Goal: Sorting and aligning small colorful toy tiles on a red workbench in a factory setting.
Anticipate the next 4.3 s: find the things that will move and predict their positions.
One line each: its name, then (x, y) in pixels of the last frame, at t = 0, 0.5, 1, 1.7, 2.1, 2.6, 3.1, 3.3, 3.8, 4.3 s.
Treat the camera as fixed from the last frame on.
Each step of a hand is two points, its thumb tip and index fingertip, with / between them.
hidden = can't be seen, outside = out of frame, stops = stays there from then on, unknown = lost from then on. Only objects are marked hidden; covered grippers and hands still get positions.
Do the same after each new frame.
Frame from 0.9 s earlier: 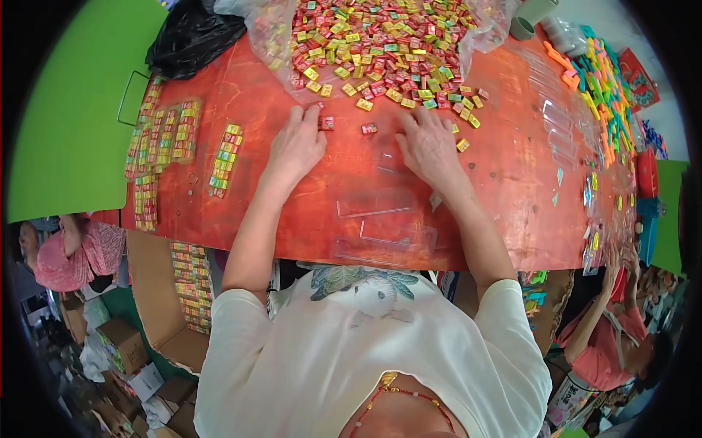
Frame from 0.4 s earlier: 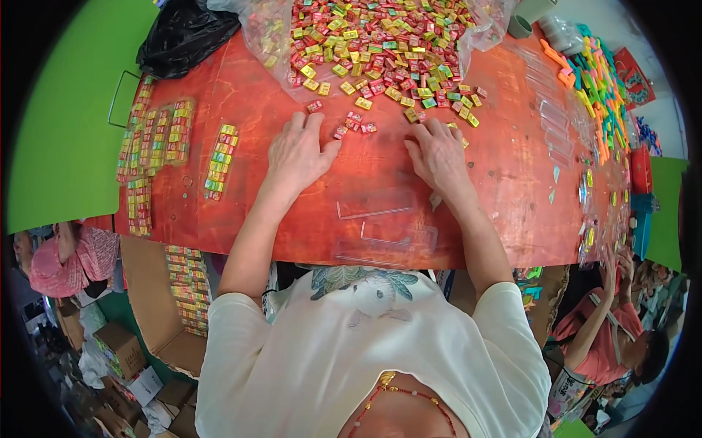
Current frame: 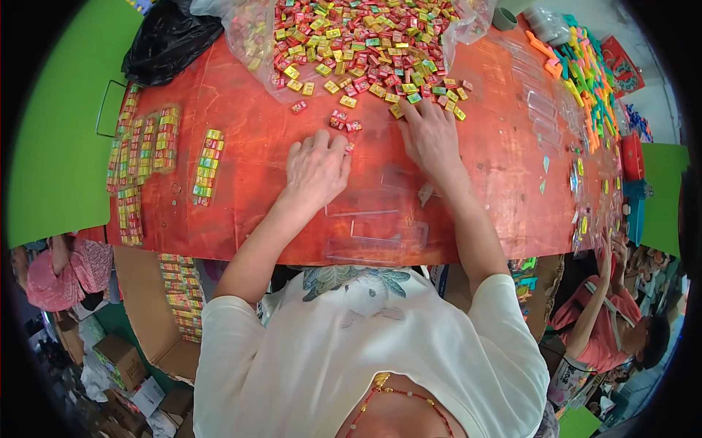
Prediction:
red tile: (349, 147) (361, 143) (365, 138) stops
yellow tile: (397, 111) (380, 123) (378, 144) (378, 144) (378, 144) (378, 144) (378, 144) (379, 140) stops
red tile: hidden hidden (408, 118) (415, 110) (415, 110) (402, 140) (398, 147) (391, 147) stops
green tile: hidden hidden hidden (403, 100) (403, 100) (403, 100) (403, 100) (403, 100) (400, 96) (394, 140)
left hand: (344, 158)/(335, 149) (357, 151)/(350, 141) (350, 114)/(333, 102) (372, 100)/(370, 92) (345, 134)/(345, 119) (354, 149)/(353, 129) (369, 150)/(366, 129) stops
right hand: (402, 125)/(406, 117) (387, 132)/(389, 123) (419, 110)/(425, 102) (424, 108)/(427, 99) (422, 106)/(427, 99) (401, 140)/(409, 139) (409, 147)/(411, 135) (392, 150)/(392, 132) (400, 97)/(411, 91) (404, 142)/(397, 124)

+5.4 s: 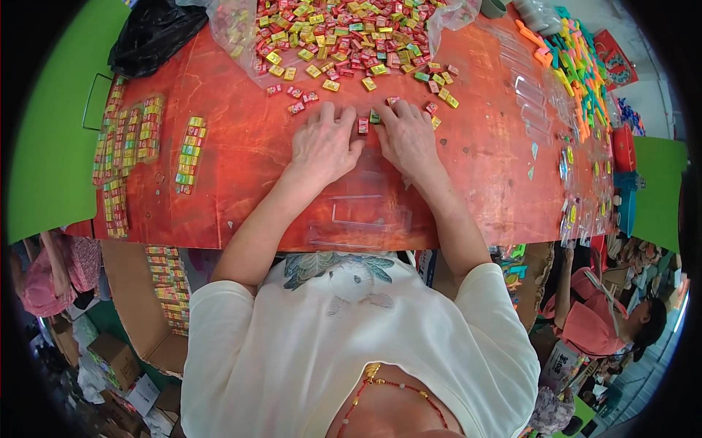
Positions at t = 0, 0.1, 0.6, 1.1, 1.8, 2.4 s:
red tile: (393, 101) (393, 101) (393, 101) (393, 102) (400, 120) hidden
left hand: (352, 139)/(346, 117) (357, 138)/(350, 118) (356, 133)/(348, 115) (327, 137)/(322, 116) (344, 137)/(344, 106) (355, 129)/(356, 115)
right hand: (381, 123)/(379, 106) (384, 126)/(380, 109) (385, 135)/(384, 117) (381, 132)/(378, 106) (411, 121)/(402, 113) (385, 134)/(378, 112)

